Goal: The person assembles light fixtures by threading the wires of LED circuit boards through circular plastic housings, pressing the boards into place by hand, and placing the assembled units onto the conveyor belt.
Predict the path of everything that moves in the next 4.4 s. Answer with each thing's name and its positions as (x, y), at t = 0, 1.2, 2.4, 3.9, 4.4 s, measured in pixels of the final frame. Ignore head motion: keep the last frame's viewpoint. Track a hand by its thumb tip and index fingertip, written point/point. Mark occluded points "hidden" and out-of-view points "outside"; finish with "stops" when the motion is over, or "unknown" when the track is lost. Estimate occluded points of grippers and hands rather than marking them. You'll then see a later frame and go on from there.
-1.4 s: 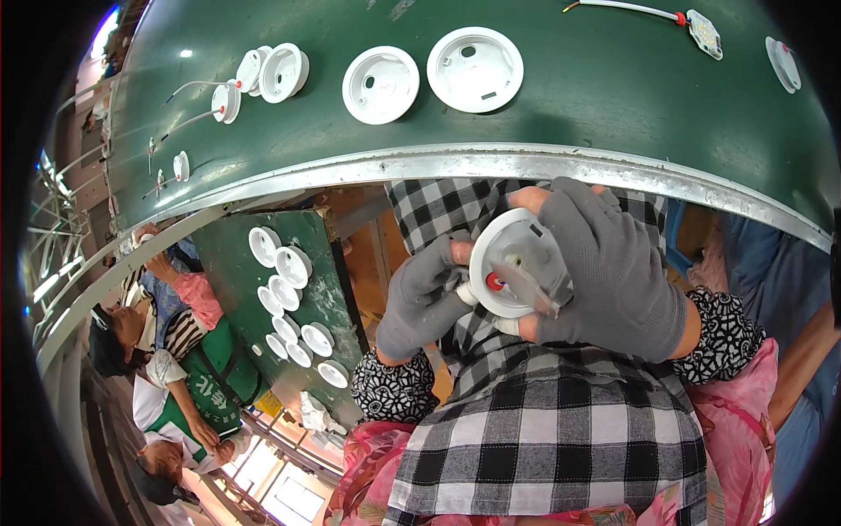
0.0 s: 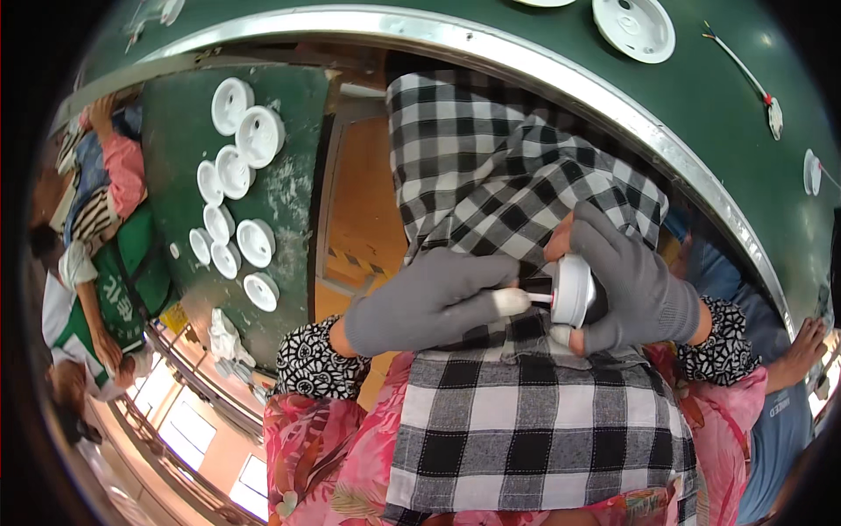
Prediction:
white round plastic housing: (572, 291) (589, 273) (574, 281) (623, 239) (693, 218)
LED board with white wire: (539, 297) (551, 255) (588, 259) (640, 205) (648, 187)
left hand: (512, 301)/(500, 302) (552, 319)/(542, 220) (575, 359)/(571, 229) (639, 299)/(585, 210) (656, 327)/(662, 236)
right hand: (566, 327)/(559, 254) (568, 318)/(577, 236) (622, 292)/(623, 226) (639, 221)/(628, 213) (696, 228)/(684, 185)

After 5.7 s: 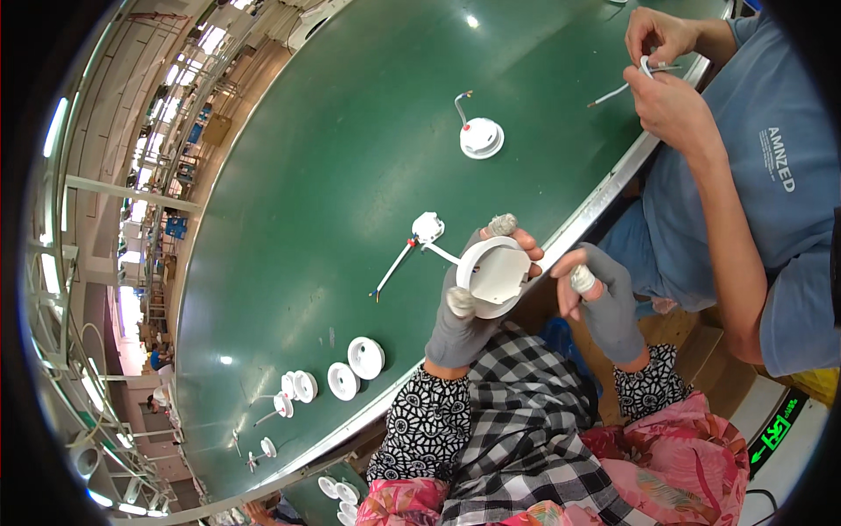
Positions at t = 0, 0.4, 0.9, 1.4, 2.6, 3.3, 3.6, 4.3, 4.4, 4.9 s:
white round plastic housing: (490, 276) (457, 365) (463, 451) (409, 463) (387, 462) (365, 460) (366, 458) (383, 447) (393, 446) (402, 447)
LED board with white wire: (499, 274) (487, 363) (477, 432) (484, 412) (477, 391) (420, 444) (416, 446) (401, 453) (413, 451) (405, 452)
left hand: (447, 302)/(506, 223) (492, 413)/(471, 304) (494, 463)/(466, 416) (394, 471)/(411, 431) (357, 489)/(390, 428) (342, 463)/(357, 437) (378, 501)/(361, 429) (350, 453)/(386, 412) (358, 448)/(396, 411) (358, 452)/(403, 407)
right hand: (585, 271)/(558, 277) (496, 355)/(491, 369) (467, 444)/(479, 458) (478, 412)/(487, 425) (462, 387)/(473, 380) (408, 455)/(416, 447) (405, 465)/(417, 456) (423, 478)/(380, 424) (417, 473)/(375, 417) (405, 473)/(413, 450)

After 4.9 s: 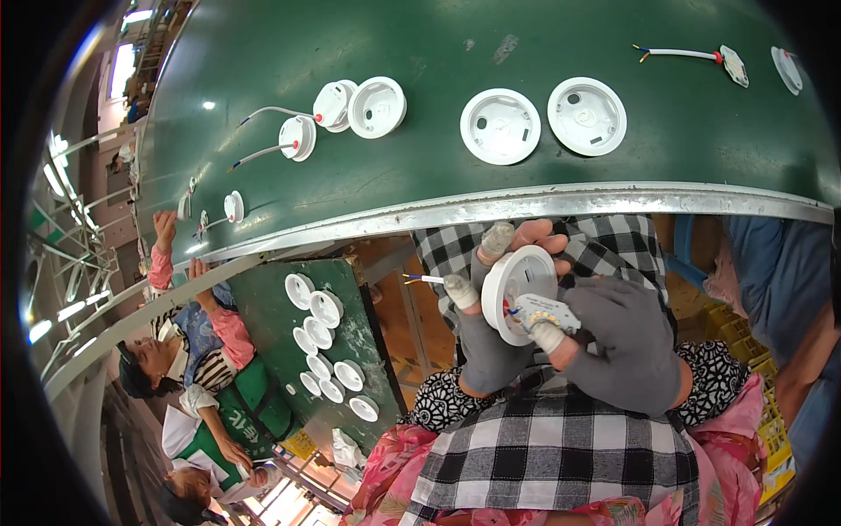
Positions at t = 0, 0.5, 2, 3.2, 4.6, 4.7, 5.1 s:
white round plastic housing: (519, 293) (521, 291) (523, 344) (528, 333) (571, 378) (574, 367) (554, 310)
LED board with white wire: (547, 313) (564, 276) (539, 373) (544, 354) hidden hidden (570, 316)
left hand: (446, 278)/(528, 225) (479, 357)/(474, 240) (497, 368)/(507, 331) (496, 363)/(513, 346) (533, 357)/(513, 391) (513, 344)/(506, 360) (561, 362)/(541, 285)
right hand: (540, 353)/(559, 315) (565, 293)/(543, 300) (543, 338)/(516, 277) (568, 382)/(529, 259) (578, 413)/(570, 368) (568, 401)/(565, 349) (528, 344)/(544, 265)

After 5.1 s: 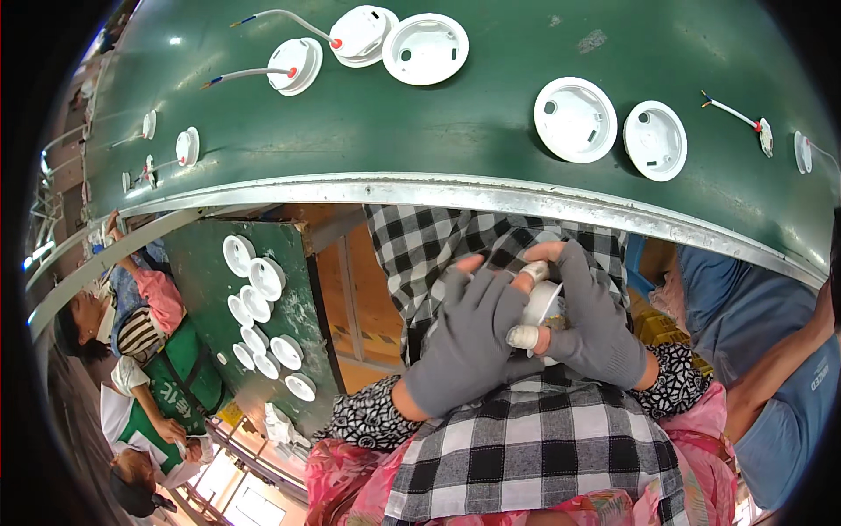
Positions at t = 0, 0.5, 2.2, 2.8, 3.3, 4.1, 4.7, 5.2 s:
white round plastic housing: (541, 304) (513, 304) (523, 321) (506, 308) (520, 313) (525, 309) (495, 279) (495, 282)
LED board with white wire: (557, 312) (519, 305) (523, 321) (506, 310) (513, 315) (515, 312) (487, 280) (484, 286)
left hand: (535, 355)/(532, 277) (534, 347)/(506, 255) (505, 325)/(513, 272) (493, 306)/(514, 273) (516, 355)/(520, 271) (535, 360)/(529, 273) (521, 335)/(491, 239) (512, 339)/(476, 245)
right hand: (518, 339)/(537, 256) (539, 333)/(538, 292) (554, 351)/(533, 345) (585, 348)/(568, 300) (532, 312)/(517, 283) (524, 307)/(509, 299) (511, 301)/(497, 277) (503, 274)/(489, 260)

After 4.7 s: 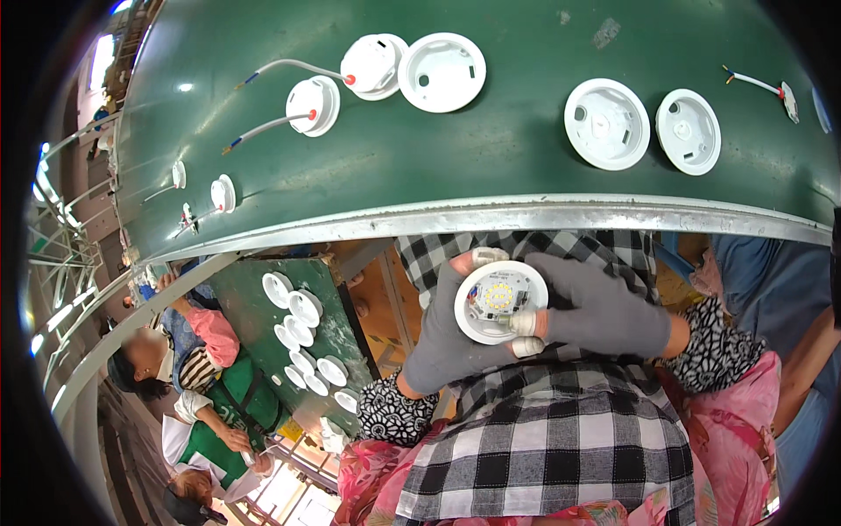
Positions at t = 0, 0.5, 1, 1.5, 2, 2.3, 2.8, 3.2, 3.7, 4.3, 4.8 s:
white round plastic housing: (501, 302) (504, 304) (499, 316) (505, 307) (747, 67) outside outside outside stops
LED board with white wire: (499, 299) (500, 304) (495, 315) (500, 306) hidden hidden hidden hidden hidden hidden hidden
LED board with white wire: hidden hidden hidden hidden hidden hidden hidden hidden (713, 10) (701, 120) (518, 332)
white light fixture with wire: (313, 105) (313, 105) (313, 105) (313, 105) (313, 105) (313, 105) (326, 93) (267, 41) (292, 43) stops
white light fixture with wire: (373, 66) (373, 66) (373, 66) (373, 66) (373, 66) (373, 66) (404, 48) outside outside stops
white round plastic housing: (442, 72) (442, 72) (442, 72) (442, 72) (442, 72) (442, 72) (442, 72) (516, 42) (515, 46) stops
left hand: (539, 352)/(500, 257) (536, 352)/(487, 263) (534, 367)/(497, 273) (535, 352)/(497, 265) (472, 241)/(431, 176) (564, 255)/(552, 209) (424, 75)/(406, 34) (321, 25)/outside unknown
right hand: (524, 320)/(514, 292) (515, 292)/(503, 275) (494, 321)/(502, 295) (505, 310)/(491, 289) (721, 77)/(682, 20) outside outside (504, 46)/outside (729, 162)/(715, 142) (721, 173)/(715, 82) (558, 330)/(567, 291)

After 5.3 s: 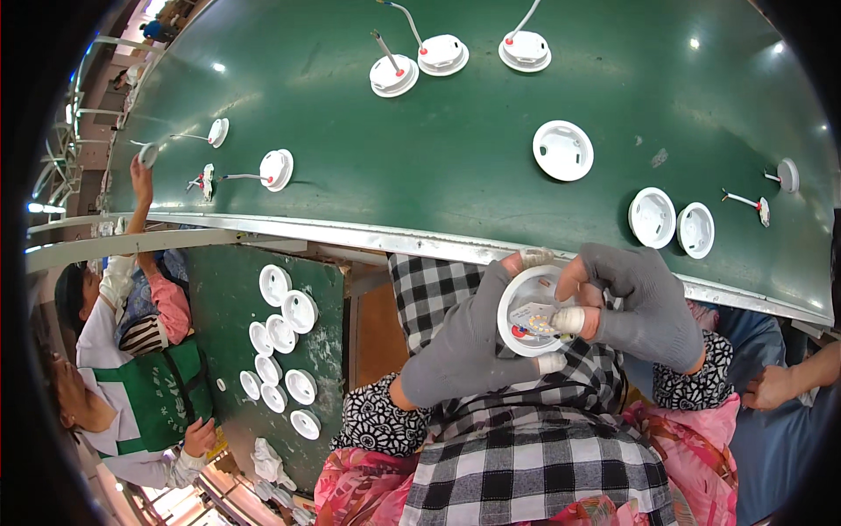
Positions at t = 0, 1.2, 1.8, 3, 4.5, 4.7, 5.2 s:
white round plastic housing: (539, 310) (544, 322) (538, 317) (534, 346) (523, 324) (519, 317) (722, 103)
LED board with white wire: (536, 318) (542, 322) (537, 319) (535, 344) (516, 323) (515, 316) hidden
left hand: (555, 360)/(533, 251) (545, 377)/(542, 277) (522, 319)/(524, 272) (548, 386)/(537, 300) (543, 365)/(516, 290) (546, 363)/(521, 286) (492, 276)/(446, 217)
right hand: (572, 306)/(573, 295) (557, 315)/(553, 316) (550, 312)/(544, 313) (535, 337)/(529, 330) (529, 319)/(515, 304) (540, 320)/(519, 315) (712, 128)/(711, 106)

